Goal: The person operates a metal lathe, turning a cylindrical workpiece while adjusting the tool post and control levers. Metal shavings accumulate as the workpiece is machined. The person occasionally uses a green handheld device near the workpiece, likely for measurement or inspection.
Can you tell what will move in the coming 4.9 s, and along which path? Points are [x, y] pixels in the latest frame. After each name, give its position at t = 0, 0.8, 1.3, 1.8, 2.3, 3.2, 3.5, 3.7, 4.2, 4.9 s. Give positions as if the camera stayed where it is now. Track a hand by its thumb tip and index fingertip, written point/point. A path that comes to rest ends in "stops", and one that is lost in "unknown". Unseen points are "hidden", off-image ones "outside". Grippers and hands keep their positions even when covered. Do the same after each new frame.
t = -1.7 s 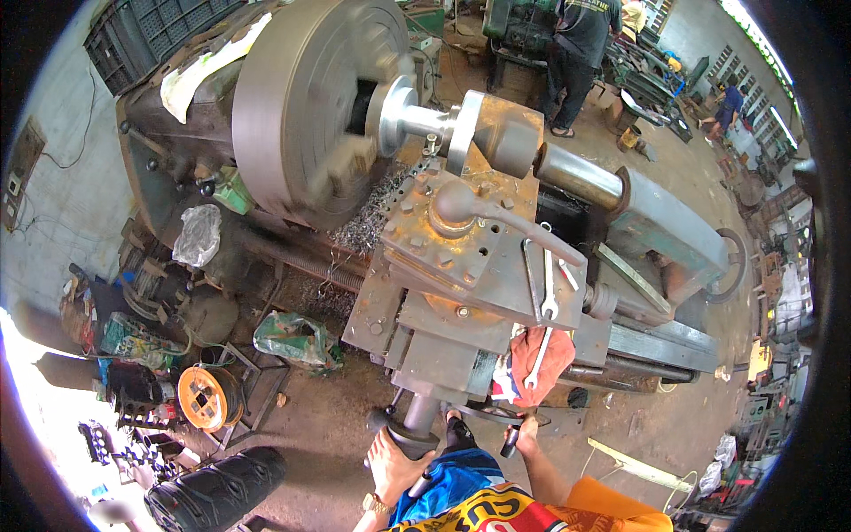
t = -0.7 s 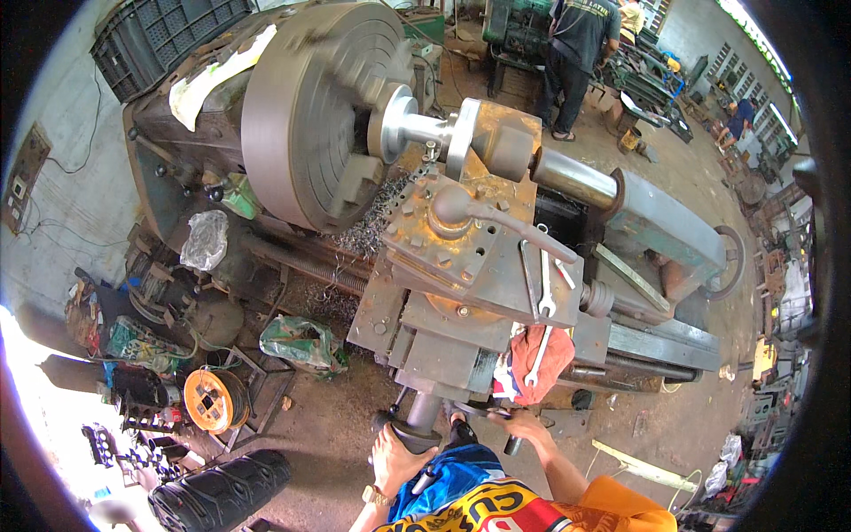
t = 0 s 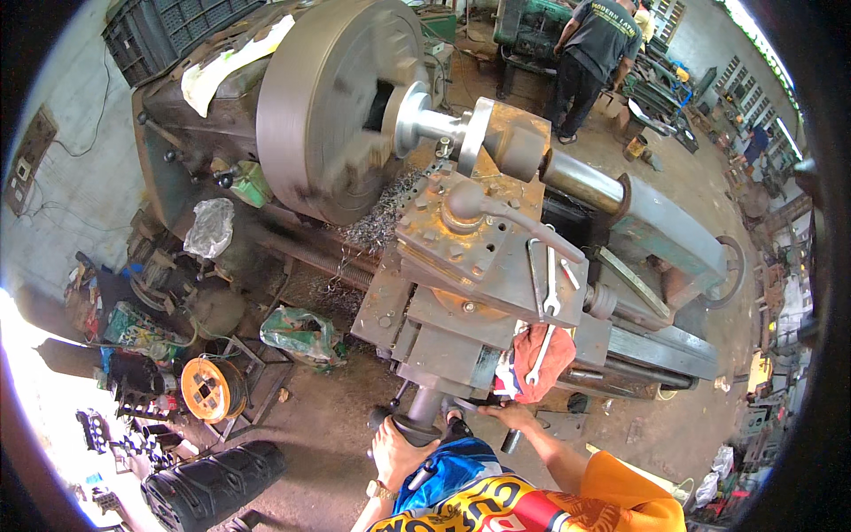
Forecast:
right hand: [478, 411]/[498, 405] [481, 413]/[502, 407] [490, 413]/[500, 404] [490, 417]/[503, 403] [497, 415]/[507, 403] [484, 416]/[496, 407] [486, 413]/[496, 406] [487, 415]/[502, 407] [491, 414]/[501, 404] [480, 417]/[508, 419]

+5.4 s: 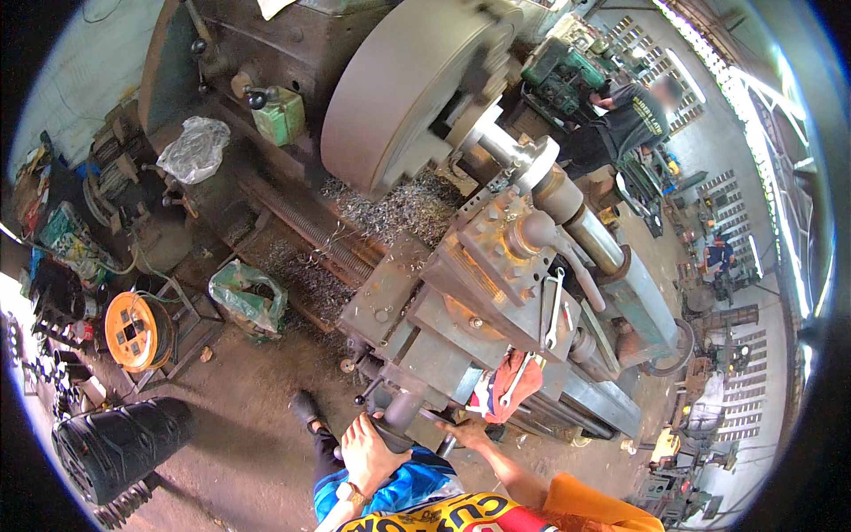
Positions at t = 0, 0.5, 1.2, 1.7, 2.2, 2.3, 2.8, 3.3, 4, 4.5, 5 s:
large metal carriage handwheel with crank handle: [441, 420] [447, 421] [459, 427] [465, 431] [455, 429] [449, 430] [435, 422] [431, 419] stops
right hand: [437, 424]/[457, 428] [442, 429]/[458, 428] [455, 431]/[470, 438] [461, 438]/[467, 429] [445, 434]/[462, 425] [445, 431]/[460, 425] [435, 425]/[449, 429] [436, 424]/[445, 426] stops

